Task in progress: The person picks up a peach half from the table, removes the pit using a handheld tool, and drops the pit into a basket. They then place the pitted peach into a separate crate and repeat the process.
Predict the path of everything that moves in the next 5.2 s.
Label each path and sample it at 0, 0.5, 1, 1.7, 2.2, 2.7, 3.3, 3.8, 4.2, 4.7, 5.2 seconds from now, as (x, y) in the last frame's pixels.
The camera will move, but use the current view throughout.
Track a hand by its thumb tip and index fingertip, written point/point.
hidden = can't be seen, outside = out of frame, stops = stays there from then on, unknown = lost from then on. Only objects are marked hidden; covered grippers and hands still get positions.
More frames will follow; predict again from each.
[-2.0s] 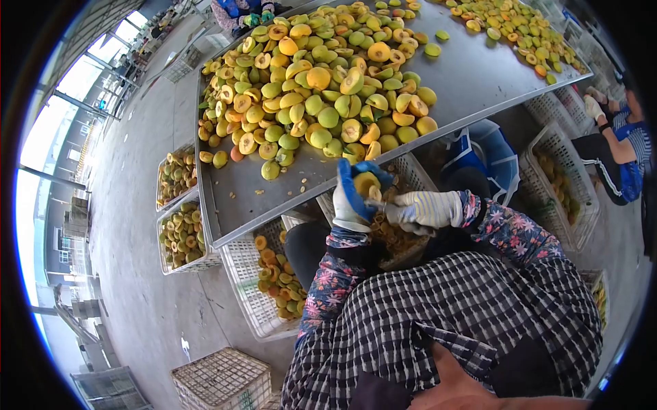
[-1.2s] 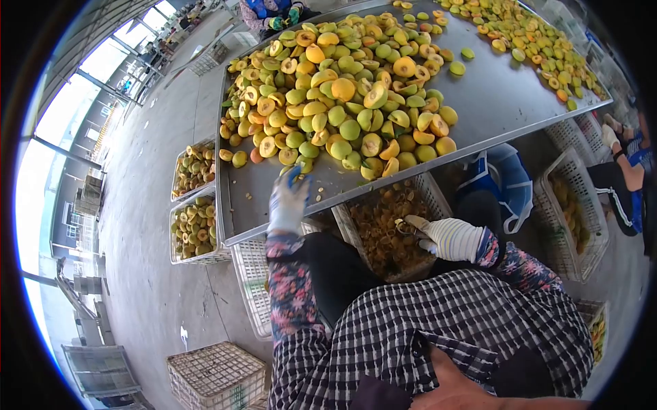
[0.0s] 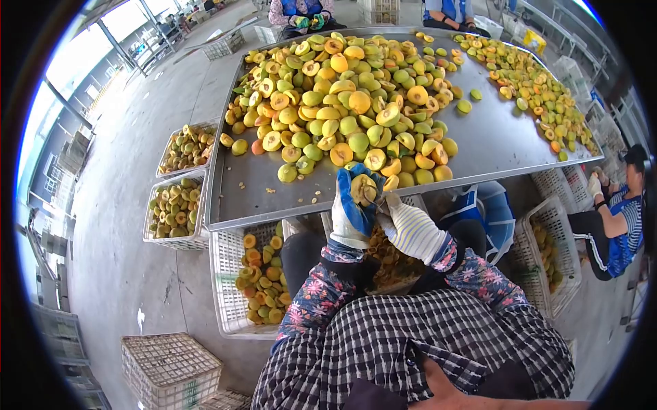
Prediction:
metal pitting tool: (380, 201) (388, 200) (381, 212) (381, 216) (389, 219) (388, 216) (403, 238) (404, 237) (408, 240) (403, 204) (387, 204)
yellow-green peach half: (363, 189) (361, 193) (370, 202) (373, 203) (381, 207) (383, 203) (371, 218) hidden hidden hidden hidden
yellow-green peach half: (353, 171) (353, 171) (353, 171) (353, 171) (353, 171) (353, 171) (353, 171) (353, 171) (356, 163) (357, 179) (377, 188)
left hand: (342, 176)/(360, 169) (340, 176)/(357, 171) (352, 180)/(370, 184) (362, 178)/(383, 191) (373, 180)/(387, 186) (367, 172)/(379, 189) (367, 191)/(374, 198) (323, 178)/(314, 166) (356, 177)/(360, 159) (339, 167)/(361, 160) (389, 192)/(375, 172)
right hand: (383, 221)/(382, 201) (391, 217)/(388, 201) (385, 233)/(387, 209) (383, 228)/(383, 232) (386, 228)/(385, 238) (391, 229)/(385, 216) (408, 252)/(411, 246) (410, 252)/(418, 242) (413, 254)/(420, 243) (405, 224)/(406, 202) (389, 221)/(395, 199)

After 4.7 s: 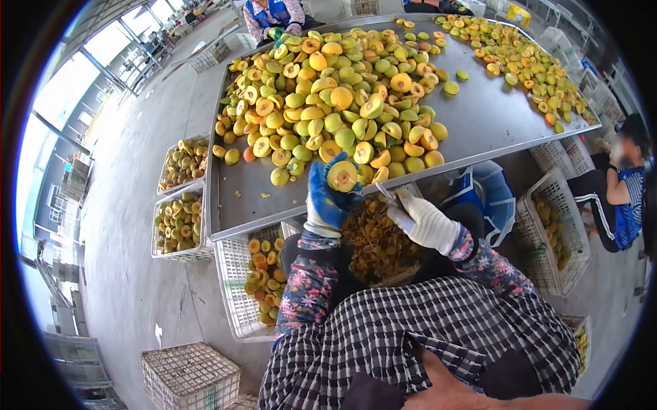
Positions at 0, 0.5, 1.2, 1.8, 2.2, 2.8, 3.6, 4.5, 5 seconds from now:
metal pitting tool: (388, 196) (373, 198) (370, 216) (371, 218) (370, 222) (376, 224) (408, 233) (372, 195) (372, 205)
yellow-green peach half: (342, 176) (361, 183) (362, 201) (364, 203) (365, 208) (369, 211) hidden hidden hidden
yellow-green peach half: (364, 173) (364, 173) (364, 173) (364, 173) (364, 173) (364, 173) (364, 173) (350, 190) (359, 197)
left hand: (321, 167)/(343, 156) (372, 186)/(356, 168) (351, 177)/(364, 185) (346, 176)/(364, 185) (354, 179)/(365, 186) (360, 178)/(376, 191) (345, 176)/(335, 169) (320, 172)/(349, 165) (354, 183)/(356, 177)
right hand: (392, 216)/(391, 194) (377, 214)/(381, 192) (375, 228)/(377, 227) (372, 229)/(373, 229) (372, 237)/(372, 229) (378, 235)/(381, 240) (422, 244)/(410, 221) (380, 215)/(382, 194) (379, 219)/(383, 204)

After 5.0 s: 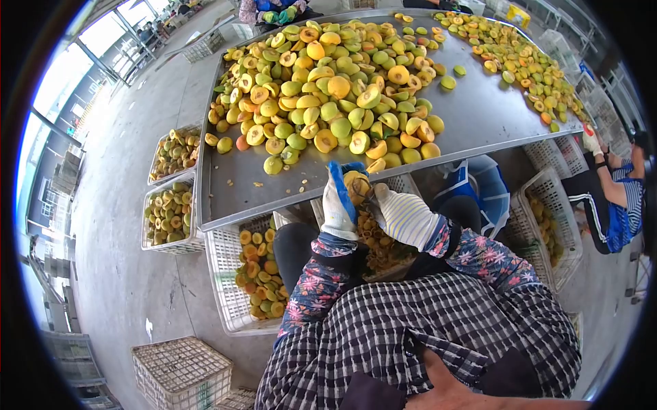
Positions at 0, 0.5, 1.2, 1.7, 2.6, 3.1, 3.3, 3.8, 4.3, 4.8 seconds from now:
metal pitting tool: (370, 195) (367, 186) (369, 202) (369, 205) (387, 228) (398, 232) (396, 229) (400, 227) (379, 192) (362, 187)
yellow-green peach half: (356, 186) (355, 183) (360, 190) (363, 192) (336, 198) hidden hidden hidden hidden hidden
yellow-green peach half: (359, 142) (359, 142) (359, 142) (359, 142) (359, 142) (359, 142) (366, 141) (348, 167) (346, 171) (352, 179)
left hand: (351, 171)/(353, 165) (351, 174)/(351, 163) (347, 168)/(365, 172) (341, 166)/(364, 176) (317, 175)/(329, 177) (326, 160)/(319, 150) (363, 142)/(369, 130) (356, 162)/(340, 154) (317, 156)/(341, 153) (321, 163)/(349, 163)
right hand: (376, 209)/(380, 193) (372, 206)/(377, 185) (375, 218)/(373, 198) (371, 219)/(371, 209) (393, 239)/(394, 233) (406, 242)/(400, 224) (406, 243)/(399, 222) (405, 242)/(403, 221) (383, 211)/(383, 182) (369, 201)/(372, 184)

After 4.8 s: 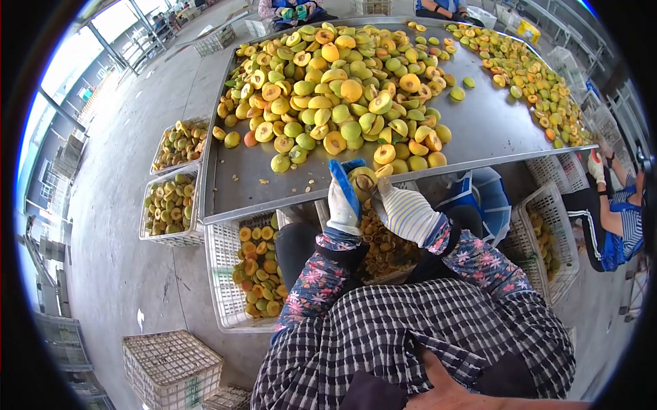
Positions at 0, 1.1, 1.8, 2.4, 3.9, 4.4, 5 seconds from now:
metal pitting tool: (372, 190) (370, 201) (369, 207) (370, 211) (405, 231) (409, 225) (372, 190)
yellow-green peach half: (361, 181) (360, 193) (358, 201) (363, 200) hidden hidden hidden
orange peach half: (384, 154) (384, 154) (384, 154) (384, 154) (385, 154) (376, 151) (348, 183)
left hand: (333, 163)/(360, 165) (332, 168)/(360, 176) (346, 168)/(366, 183) (352, 168)/(368, 182) (382, 149)/(366, 152) (379, 142)/(373, 139) (312, 162)/(347, 160)
right hand: (377, 204)/(381, 188) (373, 216)/(372, 205) (370, 223)/(369, 221) (368, 226)/(364, 227) (414, 245)/(405, 225) (416, 238)/(414, 215) (383, 206)/(384, 186)

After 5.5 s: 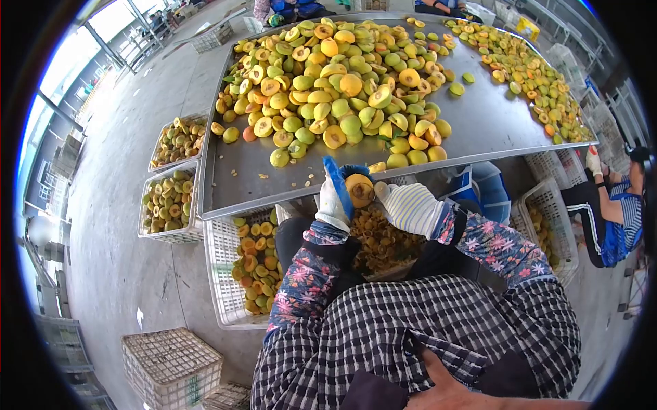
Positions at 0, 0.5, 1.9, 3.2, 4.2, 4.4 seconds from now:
metal pitting tool: (372, 191) (364, 188) (362, 193) (400, 222) (409, 199) (390, 172)
orange peach half: (377, 167) (377, 167) (377, 167) (377, 167) (365, 150) (356, 165)
left hand: (325, 158)/(363, 171) (352, 175)/(349, 163) (332, 165)/(353, 163) (283, 190)/(282, 195) (360, 137)/(364, 133) (329, 145)/(354, 140)
right hand: (381, 202)/(384, 193) (370, 205)/(370, 194) (371, 214)/(363, 203) (406, 233)/(403, 228) (410, 218)/(412, 202) (394, 192)/(397, 179)

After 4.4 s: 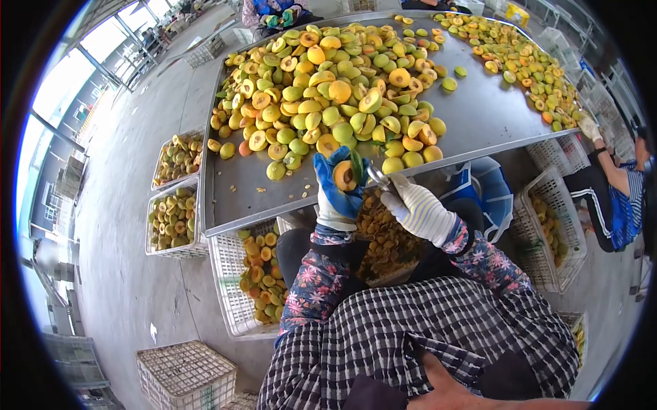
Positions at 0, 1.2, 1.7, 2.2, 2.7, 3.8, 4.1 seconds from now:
metal pitting tool: (380, 179) (366, 199) (368, 186) (363, 198) (362, 197) (368, 210) (372, 223)
orange peach half: (346, 175) (353, 190) (354, 183) (352, 192) (348, 188) (359, 202) (353, 200)
left hand: (318, 157)/(342, 150) (326, 172)/(350, 174) (330, 175)/(348, 164) (330, 178)/(352, 174) (325, 178)/(345, 168) (329, 173)/(356, 184) (337, 173)/(351, 183)
right hand: (385, 199)/(388, 186) (376, 213)/(377, 196) (372, 205)/(377, 191) (373, 210)/(376, 195) (362, 216)/(361, 203) (374, 214)/(371, 233) (384, 237)/(383, 239)

